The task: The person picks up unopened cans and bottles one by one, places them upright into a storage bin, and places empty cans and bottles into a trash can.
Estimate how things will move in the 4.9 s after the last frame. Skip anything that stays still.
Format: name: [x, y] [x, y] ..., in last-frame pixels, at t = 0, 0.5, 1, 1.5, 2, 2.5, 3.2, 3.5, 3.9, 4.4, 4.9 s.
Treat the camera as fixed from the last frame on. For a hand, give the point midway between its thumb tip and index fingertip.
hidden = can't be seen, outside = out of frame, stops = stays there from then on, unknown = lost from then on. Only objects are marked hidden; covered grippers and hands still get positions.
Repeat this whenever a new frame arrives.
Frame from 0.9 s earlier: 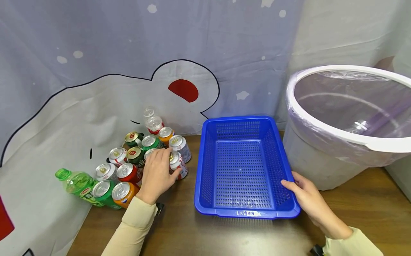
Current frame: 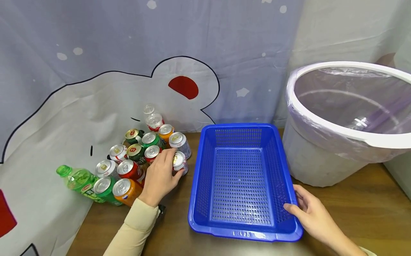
white and red soda can: [180, 164] [180, 163] [180, 164] [180, 146] [223, 138] [243, 143] [255, 147] stops
left hand: [181, 159] [180, 158] [179, 159] [181, 143] [222, 134] [244, 137] [254, 141] stops
right hand: [281, 192] [276, 170] [273, 166] [274, 167] [271, 168] stops

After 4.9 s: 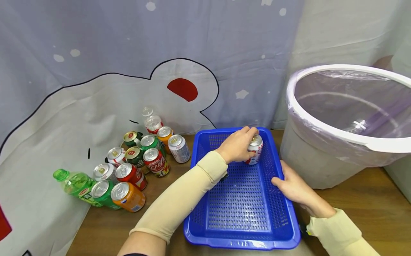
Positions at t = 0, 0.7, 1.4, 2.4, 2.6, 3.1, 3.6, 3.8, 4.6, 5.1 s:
left hand: [256, 144] [251, 141] [207, 128] [179, 137] [179, 138] [179, 140] [179, 142] [179, 143] [182, 146] [183, 147]

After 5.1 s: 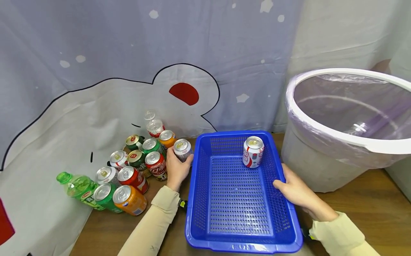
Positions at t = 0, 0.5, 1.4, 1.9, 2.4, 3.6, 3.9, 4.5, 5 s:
silver-white soda can: [183, 151] [182, 148] [191, 136] [194, 132] [220, 135] [235, 152] stops
left hand: [185, 150] [184, 147] [193, 135] [196, 130] [221, 134] [234, 150] stops

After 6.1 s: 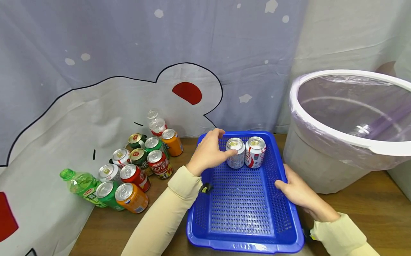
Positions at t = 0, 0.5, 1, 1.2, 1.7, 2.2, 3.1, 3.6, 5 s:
red cola can with yellow print: [160, 164] [160, 164] [160, 162] [160, 162] [160, 160] [161, 160] [168, 159] [168, 159] [172, 150]
left hand: [229, 142] [207, 136] [178, 137] [169, 139] [161, 150] [160, 153] [168, 155] [169, 156] [174, 146]

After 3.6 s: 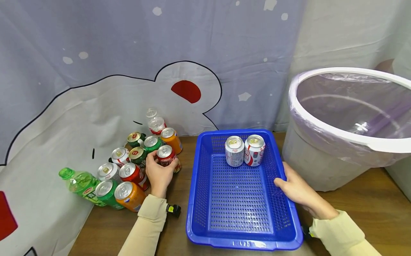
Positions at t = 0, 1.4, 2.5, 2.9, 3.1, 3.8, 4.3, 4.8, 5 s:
red cola can with yellow print: [168, 158] [171, 149] [207, 140] [214, 145] [215, 148] [217, 151] stops
left hand: [168, 155] [173, 145] [207, 137] [214, 141] [215, 144] stops

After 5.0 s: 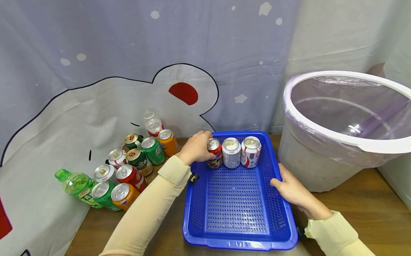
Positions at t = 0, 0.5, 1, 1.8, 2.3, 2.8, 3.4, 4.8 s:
orange soda can: [125, 196] [125, 196] [125, 196] [125, 196] [125, 196] [128, 197] [129, 197] [136, 198]
left hand: [213, 147] [210, 147] [202, 149] [151, 174] [122, 195] [123, 195] [125, 196] [134, 195]

